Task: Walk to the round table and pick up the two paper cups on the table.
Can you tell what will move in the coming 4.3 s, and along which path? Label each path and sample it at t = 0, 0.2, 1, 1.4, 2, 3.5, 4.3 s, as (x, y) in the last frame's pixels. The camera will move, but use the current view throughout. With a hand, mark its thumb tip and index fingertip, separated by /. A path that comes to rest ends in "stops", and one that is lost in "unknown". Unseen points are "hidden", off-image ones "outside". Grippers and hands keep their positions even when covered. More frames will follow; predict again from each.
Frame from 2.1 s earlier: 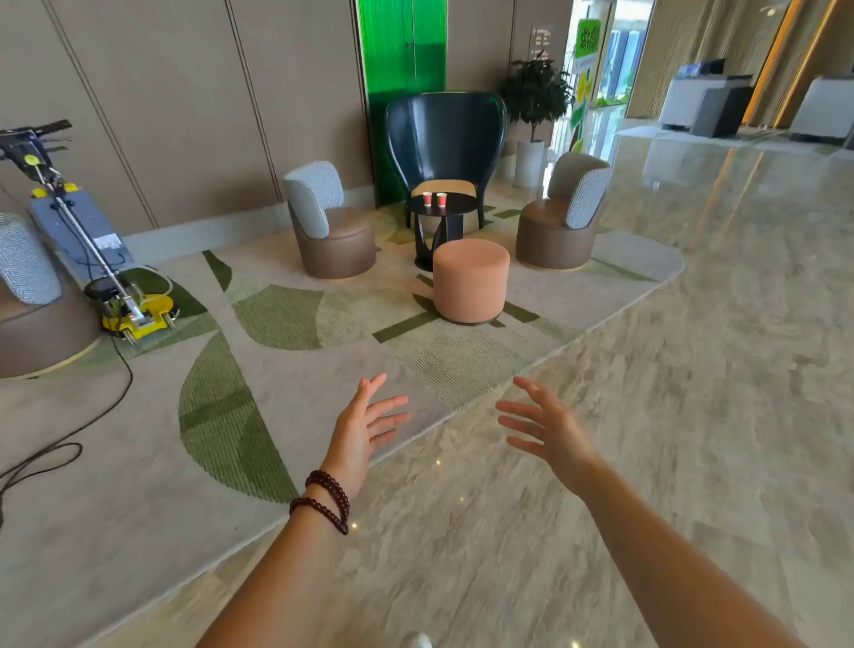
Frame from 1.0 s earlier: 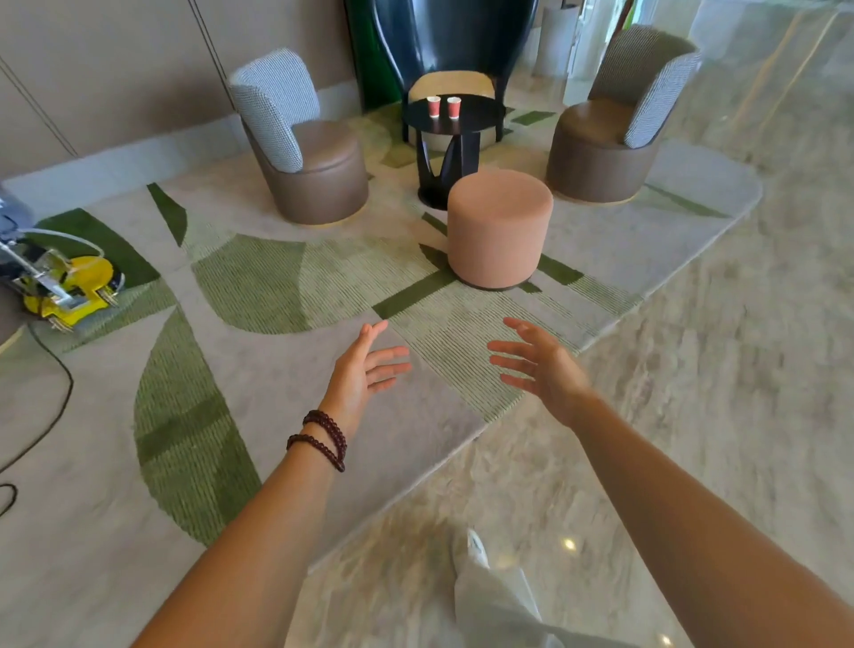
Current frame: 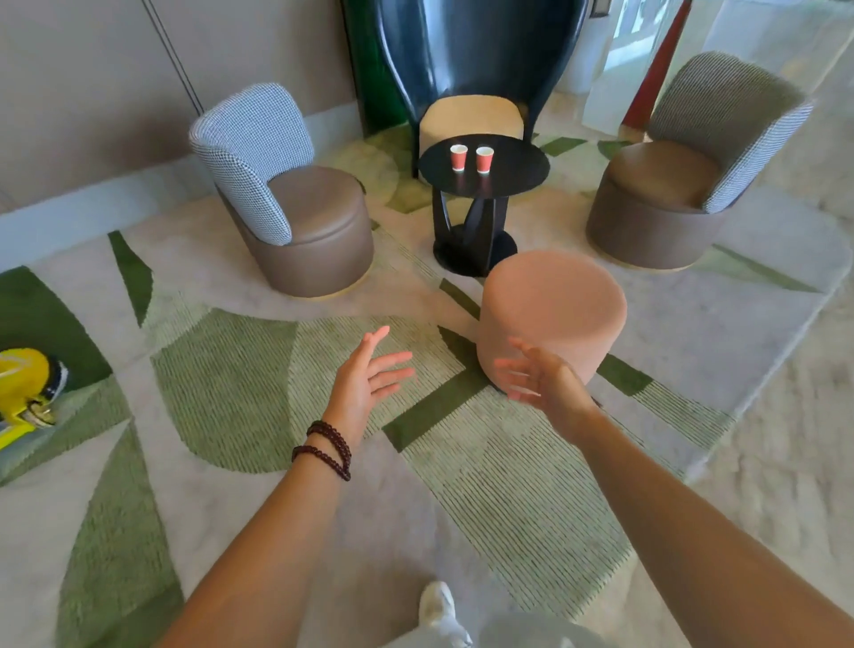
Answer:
red paper cup: (484, 159) (484, 159) (484, 159) (484, 159) (484, 159) (482, 132) (432, 118)
left hand: (369, 330)/(390, 323) (360, 266)/(381, 266) (379, 114)/(391, 123) (388, 88)/(398, 98) (424, 79)/(427, 84) (457, 130)/(452, 124) (439, 114)/(430, 106)
right hand: (520, 343)/(504, 341) (495, 277)/(481, 276) (470, 132)/(464, 139) (459, 109)/(456, 113) (472, 96)/(471, 96) (473, 121)/(492, 116) (454, 115)/(463, 113)

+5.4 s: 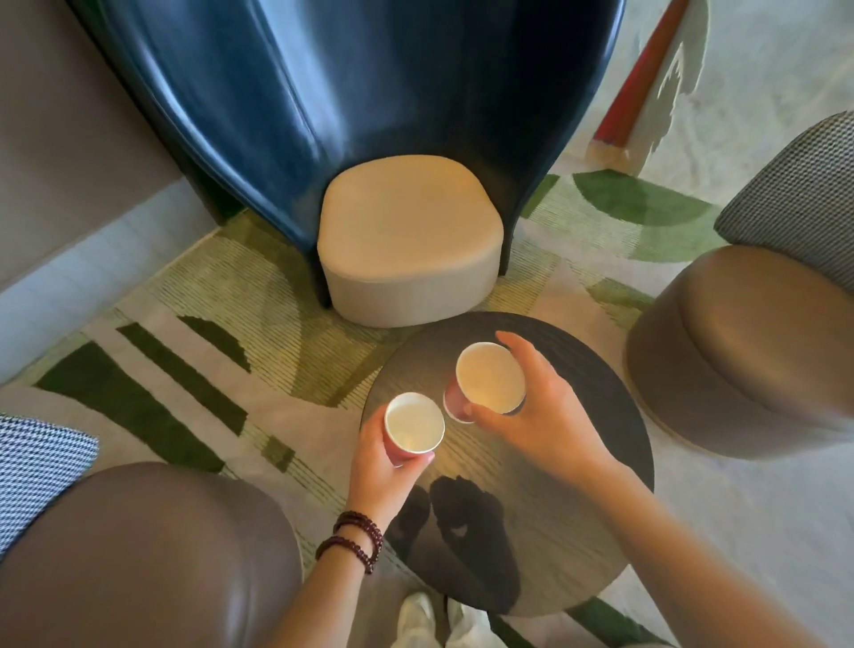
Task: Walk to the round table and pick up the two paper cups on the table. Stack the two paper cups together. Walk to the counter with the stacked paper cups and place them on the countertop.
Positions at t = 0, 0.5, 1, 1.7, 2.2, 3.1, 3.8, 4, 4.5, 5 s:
red paper cup: (484, 382) (496, 403) (560, 392) outside hidden hidden hidden hidden hidden hidden
red paper cup: (412, 428) (469, 426) (536, 413) outside hidden hidden hidden hidden hidden hidden
left hand: (440, 455)/(402, 405) (515, 446)/(477, 386) (587, 441)/(555, 368) outside unknown
right hand: (456, 407)/(493, 331) (468, 440)/(516, 331) (539, 426)/(585, 336) outside unknown

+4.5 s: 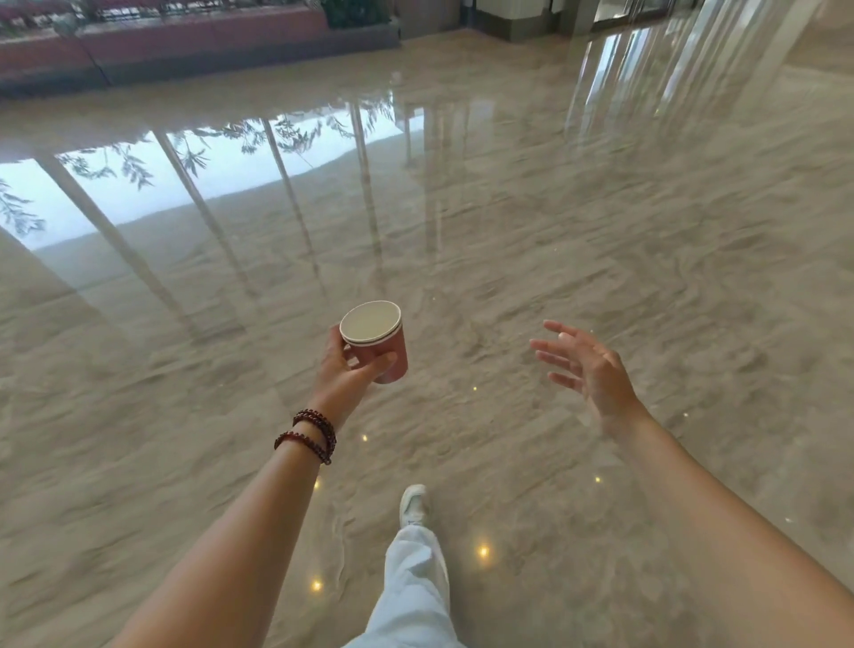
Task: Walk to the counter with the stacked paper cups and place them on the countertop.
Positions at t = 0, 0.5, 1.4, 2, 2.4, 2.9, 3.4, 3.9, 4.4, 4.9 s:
red paper cup: (371, 323) (373, 142) (413, 53) (415, 18) outside outside outside outside outside outside
red paper cup: (379, 353) (378, 163) (416, 65) (416, 27) (424, 3) outside outside outside outside outside
left hand: (393, 358)/(365, 322) (387, 163)/(372, 146) (420, 65)/(409, 56) (418, 28)/(413, 20) (428, 2)/outside outside outside outside outside outside
right hand: (556, 334)/(539, 325) (490, 155)/(482, 155) (487, 59)/(482, 60) (470, 18)/(467, 21) outside/(467, 2) outside outside outside outside outside

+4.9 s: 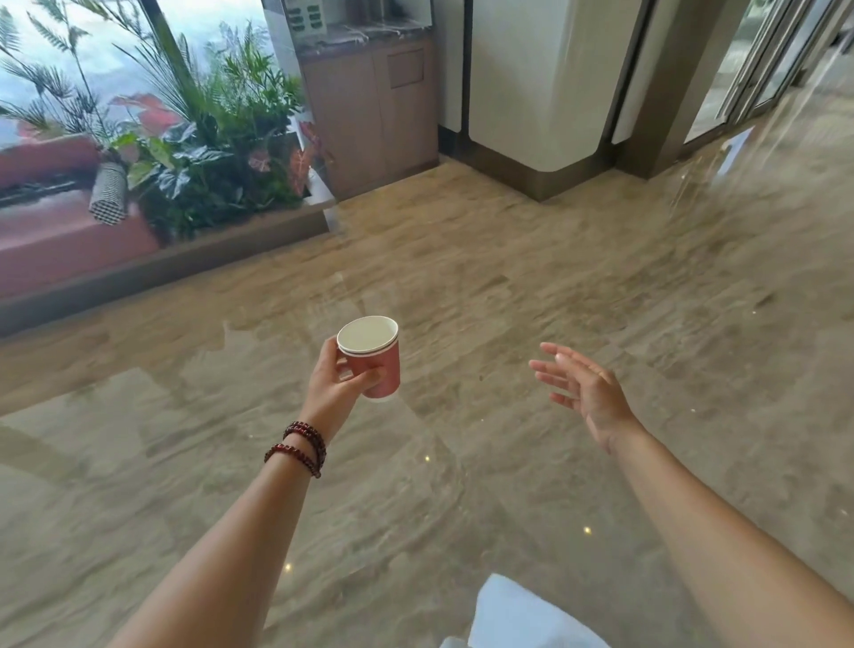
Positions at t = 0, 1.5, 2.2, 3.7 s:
red paper cup: (368, 337) (378, 97) (383, 68) (366, 18)
red paper cup: (375, 366) (381, 108) (386, 78) (369, 25)
left hand: (384, 375)/(366, 337) (385, 109)/(377, 99) (388, 77)/(380, 71) (371, 24)/(364, 19)
right hand: (553, 356)/(537, 348) (452, 109)/(446, 107) (440, 69)/(435, 69) (407, 27)/(403, 27)

